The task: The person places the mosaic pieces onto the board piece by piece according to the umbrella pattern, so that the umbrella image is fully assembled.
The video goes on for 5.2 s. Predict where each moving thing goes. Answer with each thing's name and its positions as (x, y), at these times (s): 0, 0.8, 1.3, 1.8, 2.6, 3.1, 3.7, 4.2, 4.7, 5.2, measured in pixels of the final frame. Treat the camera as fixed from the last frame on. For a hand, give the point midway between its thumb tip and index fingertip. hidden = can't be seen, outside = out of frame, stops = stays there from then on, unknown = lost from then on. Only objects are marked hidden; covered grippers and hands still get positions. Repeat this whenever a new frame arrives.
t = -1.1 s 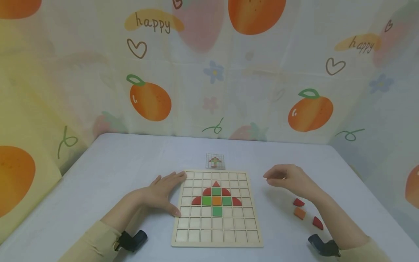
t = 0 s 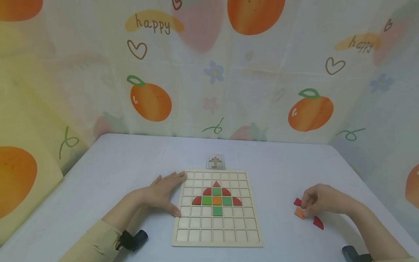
orange square tile: (300, 213) (299, 213) (285, 208) (264, 206) (240, 205) (225, 210) (218, 220) stops
right hand: (299, 211) (297, 211) (281, 204) (260, 203) (235, 203) (221, 207) (215, 215) (215, 219) (215, 213) (241, 193)

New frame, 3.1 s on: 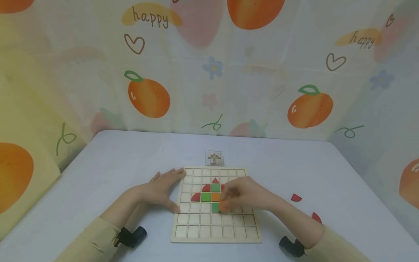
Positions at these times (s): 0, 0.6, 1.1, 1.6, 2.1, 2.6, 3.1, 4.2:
orange square tile: (224, 207) (217, 217) stops
right hand: (220, 204) (214, 212) (214, 216) (214, 210) (239, 190) (270, 182) (288, 191) (292, 199)

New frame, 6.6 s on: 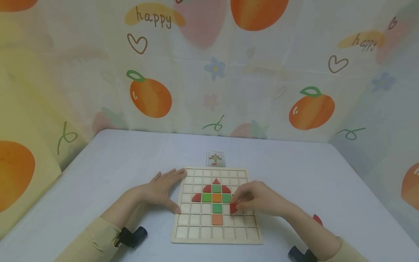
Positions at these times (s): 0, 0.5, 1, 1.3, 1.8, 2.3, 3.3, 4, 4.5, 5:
red quarter-circle tile: (234, 208) (220, 224) (217, 232) stops
red quarter-circle tile: (318, 219) (318, 219) (318, 219) (318, 219) (318, 219) (318, 219) (318, 219) (318, 219) (316, 220) (307, 214)
right hand: (229, 206) (217, 219) (215, 228) (215, 228) (216, 228) (216, 228) (273, 200) (311, 212) (312, 218) (301, 214)

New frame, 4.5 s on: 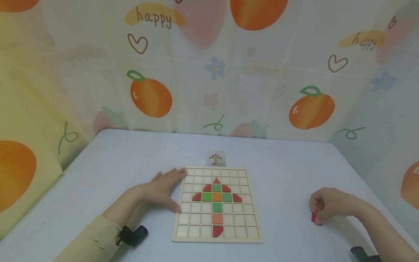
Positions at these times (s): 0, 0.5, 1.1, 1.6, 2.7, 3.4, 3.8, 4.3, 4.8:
red quarter-circle tile: (316, 218) (306, 213) (282, 199) (257, 199) (211, 218) (208, 229) stops
right hand: (312, 217) (301, 213) (274, 202) (247, 204) (205, 214) (200, 226) stops

